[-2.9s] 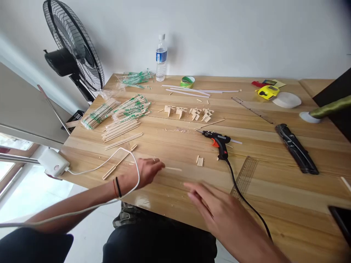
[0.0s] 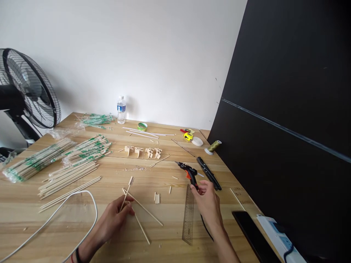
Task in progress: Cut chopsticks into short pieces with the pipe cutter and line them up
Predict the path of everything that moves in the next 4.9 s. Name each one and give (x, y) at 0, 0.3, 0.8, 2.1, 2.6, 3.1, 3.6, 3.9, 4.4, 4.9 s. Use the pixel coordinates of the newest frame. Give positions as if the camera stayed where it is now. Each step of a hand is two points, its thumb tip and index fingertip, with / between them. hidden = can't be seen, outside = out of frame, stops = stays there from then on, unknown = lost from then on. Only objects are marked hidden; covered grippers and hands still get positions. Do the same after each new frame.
black hot glue gun: (191, 173) (200, 181) (190, 180) stops
glued chopstick assembly with forked ends: (124, 202) (123, 184) (120, 181) (121, 184) stops
bunch of short chopstick pieces: (157, 198) (157, 198) (157, 198) (156, 195) (157, 198) (158, 198) (173, 185) (169, 189) (164, 209) (169, 194)
left hand: (135, 203)/(135, 201) (134, 186)/(132, 190) (129, 182)/(130, 186) (132, 185)/(130, 192) stops
right hand: (192, 184)/(199, 183) (201, 191)/(207, 192) (170, 184)/(167, 180) (157, 197)/(154, 195) (158, 200)/(153, 198) (160, 202)/(154, 199) (173, 183)/(174, 185) (168, 179)/(173, 188) (157, 208)/(159, 213) (169, 200)/(175, 217)

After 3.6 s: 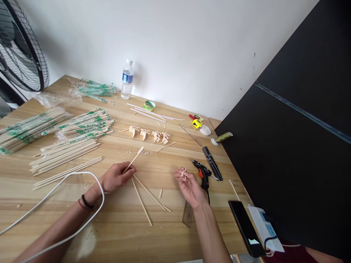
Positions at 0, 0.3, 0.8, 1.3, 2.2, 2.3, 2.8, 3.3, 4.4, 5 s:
bunch of short chopstick pieces: (183, 174) (179, 179) (168, 195) (175, 181) (184, 161) (185, 159) (179, 155) stops
right hand: (182, 172)/(182, 173) (177, 167)/(181, 177) (161, 193)/(162, 197) (177, 189)/(180, 204) (183, 161)/(184, 170) (179, 157)/(181, 162) (180, 157)/(178, 153) (171, 180)/(171, 185) (186, 175)/(185, 175) (182, 181)/(182, 186)

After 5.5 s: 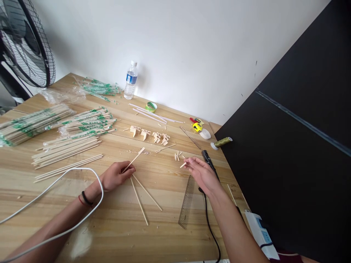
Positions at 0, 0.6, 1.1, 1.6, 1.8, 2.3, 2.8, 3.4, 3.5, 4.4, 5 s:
glued chopstick assembly with forked ends: (127, 168) (126, 168) (129, 167) (129, 168) (129, 167) (130, 166) (129, 164) (121, 182) (120, 188) (124, 212) (130, 237)
wooden chopstick: (139, 201) (139, 201) (139, 201) (139, 201) (139, 201) (139, 201) (139, 201) (137, 195) (138, 193) (149, 194) (158, 204)
wooden chopstick: (148, 192) (148, 192) (148, 192) (148, 192) (148, 192) (148, 192) (148, 192) (141, 188) (140, 188) (151, 193) (158, 196)
short chopstick piece: (183, 165) (139, 170) (140, 168) hidden hidden hidden hidden hidden hidden hidden hidden
left hand: (137, 170)/(132, 176) (142, 172)/(140, 174) (141, 171)/(138, 175) (140, 169)/(133, 179) (139, 168)/(133, 178) (139, 168)/(132, 178) (133, 161)/(136, 175) (130, 178)/(129, 183) (128, 181)/(127, 183) (131, 201)/(130, 183) (140, 226)/(142, 207)
right hand: (189, 159)/(186, 162) (145, 164)/(144, 168) (145, 168)/(143, 171) (170, 154)/(171, 158) (176, 152)/(179, 158) (194, 148)/(193, 157) (194, 164)/(188, 173) (145, 199)/(144, 192) (146, 199)/(143, 195) (154, 203)/(152, 206) (157, 203)/(156, 207)

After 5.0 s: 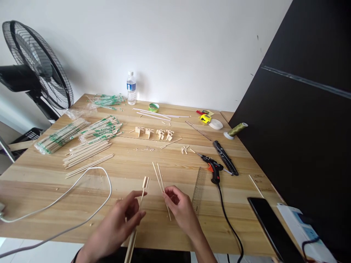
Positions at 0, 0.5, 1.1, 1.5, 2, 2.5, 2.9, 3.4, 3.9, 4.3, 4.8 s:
glued chopstick assembly with forked ends: (137, 218) (132, 226) (137, 196) (137, 196) (139, 199) (151, 218) (147, 222) (144, 220) (142, 221) (142, 219) (144, 211)
wooden chopstick: (162, 191) (162, 188) (164, 175) stops
wooden chopstick: (163, 186) (163, 183) (170, 175) (170, 212) (171, 214) (178, 212) (176, 209) (172, 202) (172, 201) (170, 198) (169, 193)
left hand: (145, 209)/(148, 194) (131, 234)/(137, 212) (140, 192)/(140, 198) (138, 191)/(141, 197) (139, 201)/(144, 205) (154, 218)/(160, 221) (151, 223)/(154, 230) (152, 222)/(154, 226) (151, 220)/(153, 227) (153, 221)/(153, 222) (154, 207)/(145, 223)
right hand: (162, 191)/(163, 196) (163, 187)/(163, 186) (175, 179)/(172, 181) (166, 209)/(163, 220) (165, 210)/(159, 207) (174, 213)/(167, 218) (173, 211)/(167, 217) (166, 206)/(164, 213) (167, 205)/(164, 213) (165, 203)/(162, 209) (159, 196)/(155, 198)

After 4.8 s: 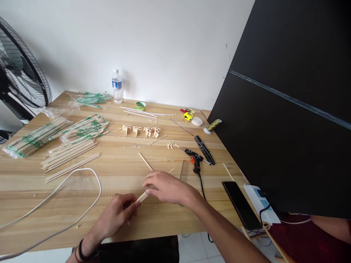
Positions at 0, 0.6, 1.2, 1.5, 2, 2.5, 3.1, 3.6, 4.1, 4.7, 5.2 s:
black and grey pipe cutter: (205, 150) (203, 148) (180, 150) (132, 186) (125, 186) (127, 189) (133, 183) (128, 183) (136, 193) (150, 198) (159, 191)
glued chopstick assembly with forked ends: (133, 205) (124, 203) (130, 197) (127, 196) (121, 195) (123, 196) (124, 203) (122, 203) (122, 210) (131, 212) (125, 200)
wooden chopstick: (156, 185) (143, 179) (146, 165) (137, 152) (117, 146) (116, 144) (133, 153) (127, 152) (138, 159) (160, 172) (154, 172)
left hand: (142, 200)/(135, 216) (130, 200)/(126, 216) (134, 190)/(139, 193) (132, 181)/(137, 180) (121, 172)/(124, 172) (121, 173)/(125, 174) (127, 186)/(131, 193) (125, 183)/(129, 188) (128, 195)/(133, 203) (141, 201)/(142, 206) (136, 194)/(139, 206)
right hand: (147, 190)/(143, 192) (202, 147)/(205, 146) (186, 156)/(175, 155) (142, 188)/(132, 198) (144, 200)/(129, 203) (147, 210)/(130, 205) (168, 192)/(137, 195) (141, 226)/(125, 222) (160, 221)/(136, 210) (152, 223)/(141, 210) (163, 199)/(157, 185)

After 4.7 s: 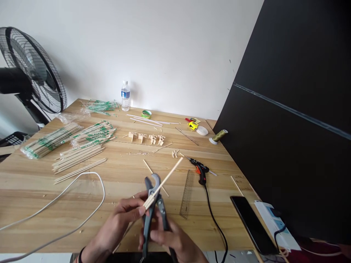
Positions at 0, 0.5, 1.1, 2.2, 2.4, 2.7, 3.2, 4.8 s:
black and grey pipe cutter: (154, 206) (162, 200) (151, 204) (151, 189) (150, 193) (155, 200) (153, 196) (204, 218)
glued chopstick assembly with forked ends: (135, 218) (130, 206) (129, 213) (106, 198) stops
wooden chopstick: (165, 180) (158, 180) (164, 187) (149, 176) (149, 176) (151, 174) (145, 168) (143, 186)
left hand: (145, 209)/(146, 214) (141, 201)/(143, 214) (135, 209)/(135, 223) (126, 181)/(126, 173) (142, 188)/(145, 176) (152, 188)/(152, 189) (145, 181)/(148, 181) (132, 211)/(140, 217)
right hand: (155, 232)/(145, 218) (167, 209)/(161, 193) (160, 206)/(154, 197) (153, 194)/(158, 197) (150, 195)/(155, 198) (152, 199)/(155, 201) (147, 204)/(157, 200) outside/(162, 215)

